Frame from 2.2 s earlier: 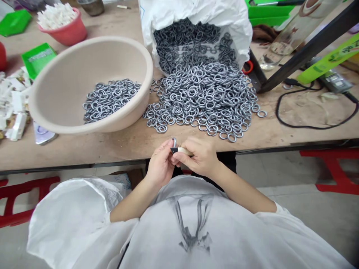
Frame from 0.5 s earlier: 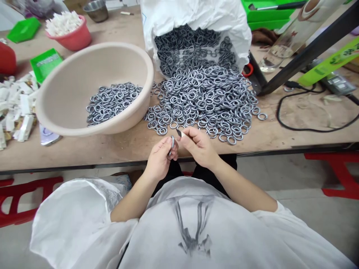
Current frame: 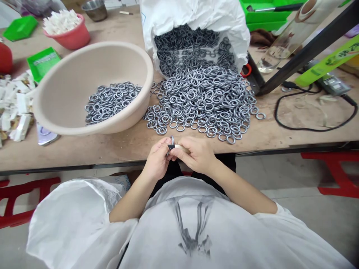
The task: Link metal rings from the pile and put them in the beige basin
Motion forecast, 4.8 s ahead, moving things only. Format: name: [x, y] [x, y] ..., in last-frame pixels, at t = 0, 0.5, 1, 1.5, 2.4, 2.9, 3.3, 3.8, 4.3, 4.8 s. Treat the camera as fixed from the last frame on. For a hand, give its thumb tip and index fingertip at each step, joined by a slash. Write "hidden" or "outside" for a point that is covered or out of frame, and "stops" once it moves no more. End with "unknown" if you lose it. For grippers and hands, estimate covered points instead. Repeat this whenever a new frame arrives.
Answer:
small knife with cream handle: [175, 146] [176, 132] [183, 126] [182, 140] [175, 145] [182, 128] [185, 128] [187, 135] [182, 147] [183, 144]
bunch of metal rings: [172, 142] [168, 147] [159, 151] [174, 143] [170, 144] [167, 150] [164, 145] [177, 141] [176, 143] [172, 147]
left hand: [176, 140]/[172, 150] [169, 143]/[169, 154] [160, 138]/[163, 140] [171, 137]/[171, 150] [173, 137]/[170, 153] [170, 139]/[168, 153] [167, 139]/[169, 140] [178, 139]/[176, 146] [177, 137]/[174, 148] [176, 141]/[173, 153]
right hand: [174, 145]/[182, 151] [165, 138]/[170, 138] [172, 128]/[174, 133] [175, 142]/[177, 146] [175, 142]/[184, 150] [173, 134]/[177, 135] [176, 131]/[179, 136] [181, 134]/[182, 143] [179, 149]/[185, 155] [180, 145]/[191, 153]

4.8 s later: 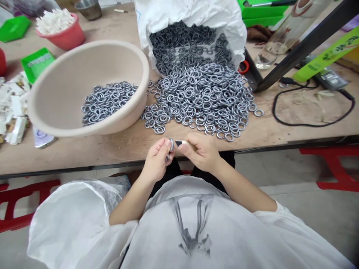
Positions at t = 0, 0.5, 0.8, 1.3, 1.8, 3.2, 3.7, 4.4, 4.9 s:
small knife with cream handle: [181, 143] [174, 151] [177, 126] [172, 124] [185, 129] [183, 132] [184, 149] [188, 138] [203, 124]
bunch of metal rings: [171, 146] [168, 147] [168, 155] [146, 152] [166, 139] [176, 151] [177, 149] [183, 156] [196, 142]
left hand: [174, 141]/[171, 153] [169, 141]/[167, 152] [168, 148]/[165, 161] [146, 140]/[150, 143] [177, 136]/[173, 130] [178, 145]/[175, 153] [178, 144]/[174, 153] [181, 150]/[183, 154] [198, 133]/[198, 143]
right hand: [178, 145]/[189, 152] [167, 156]/[183, 158] [172, 129]/[180, 136] [168, 128]/[171, 128] [176, 133]/[181, 136] [184, 133]/[194, 145] [178, 153]/[196, 157] [180, 144]/[180, 147] [195, 132]/[193, 133]

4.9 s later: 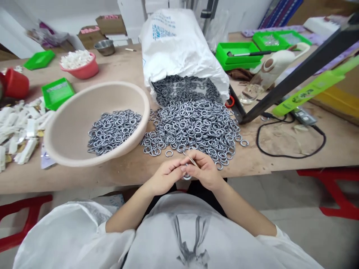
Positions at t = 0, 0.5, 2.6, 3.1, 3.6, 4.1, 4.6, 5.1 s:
small knife with cream handle: [191, 160] [210, 151] hidden [238, 139] [216, 141] [193, 143] [192, 142] [182, 150]
bunch of metal rings: [186, 175] [109, 117] hidden hidden hidden hidden hidden hidden
left hand: [188, 166]/[188, 174] [110, 123]/[112, 118] [306, 253]/[284, 240] [166, 150]/[156, 136] [168, 138]/[169, 133] [186, 140]/[183, 143] [183, 139]/[181, 151] [179, 134]/[176, 148]
right hand: [184, 168]/[184, 166] [200, 150]/[198, 158] unknown

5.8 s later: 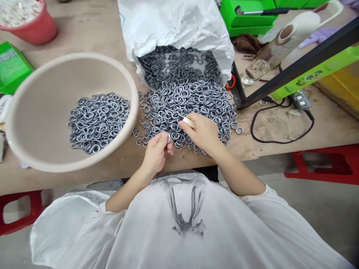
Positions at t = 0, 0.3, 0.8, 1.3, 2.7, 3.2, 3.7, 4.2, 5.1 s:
small knife with cream handle: [187, 121] [178, 112] [181, 133] [177, 142] [187, 130] [179, 139] [178, 136] [175, 112] [178, 143]
bunch of metal rings: [168, 138] [158, 138] [176, 134] [172, 139] [177, 134] [174, 136] [173, 136] [163, 144] [170, 144]
left hand: [171, 132]/[170, 143] [161, 130]/[163, 131] [177, 131]/[175, 139] [176, 131]/[171, 142] [178, 130]/[175, 140] [177, 127]/[172, 141] [178, 133]/[173, 146] [166, 137]/[170, 136] [171, 128]/[171, 141]
right hand: [180, 121]/[186, 124] [173, 117]/[177, 119] [174, 136]/[174, 130] [173, 146]/[181, 151] [178, 133]/[176, 128] [174, 144]/[183, 147] [177, 134]/[187, 143] [175, 114]/[176, 113] [175, 145]/[179, 147]

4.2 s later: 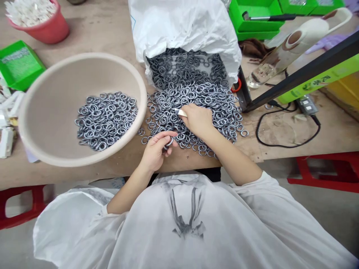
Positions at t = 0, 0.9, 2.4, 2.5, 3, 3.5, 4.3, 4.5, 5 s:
small knife with cream handle: [181, 112] [184, 142] [185, 110] [184, 112] [186, 131] [190, 137] [190, 124] [187, 109] [187, 120]
bunch of metal rings: [168, 143] [176, 144] [162, 149] [163, 149] [174, 139] [180, 140] [183, 148] [174, 145] [170, 143]
left hand: [172, 136]/[176, 135] [179, 128]/[177, 141] [166, 132]/[167, 139] [169, 132]/[167, 139] [175, 127]/[176, 135] [183, 132]/[179, 143] [186, 139]/[181, 152] [177, 136]/[177, 144] [174, 128]/[174, 133]
right hand: [180, 114]/[182, 113] [181, 144]/[185, 147] [187, 111]/[186, 110] [185, 113]/[184, 112] [176, 133]/[178, 132] [180, 143]/[180, 133] [187, 123]/[195, 134] [183, 112]/[185, 109] [173, 123]/[181, 126]

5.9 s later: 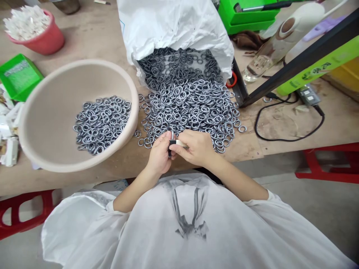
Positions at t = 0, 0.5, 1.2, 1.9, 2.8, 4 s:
small knife with cream handle: [177, 143] [187, 119] [182, 122] [186, 131] [200, 108] [189, 128]
bunch of metal rings: [171, 142] [168, 146] [163, 146] [176, 143] [174, 147] [175, 141]
left hand: [174, 131]/[173, 141] [173, 137]/[171, 147] [167, 129]/[166, 136] [179, 131]/[178, 140] [178, 140]/[180, 146] [178, 132]/[177, 138]
right hand: [170, 146]/[182, 147] [182, 117]/[192, 129] [171, 122]/[174, 128] [177, 133]/[177, 131] [190, 110]/[195, 110] [179, 129]/[184, 136]

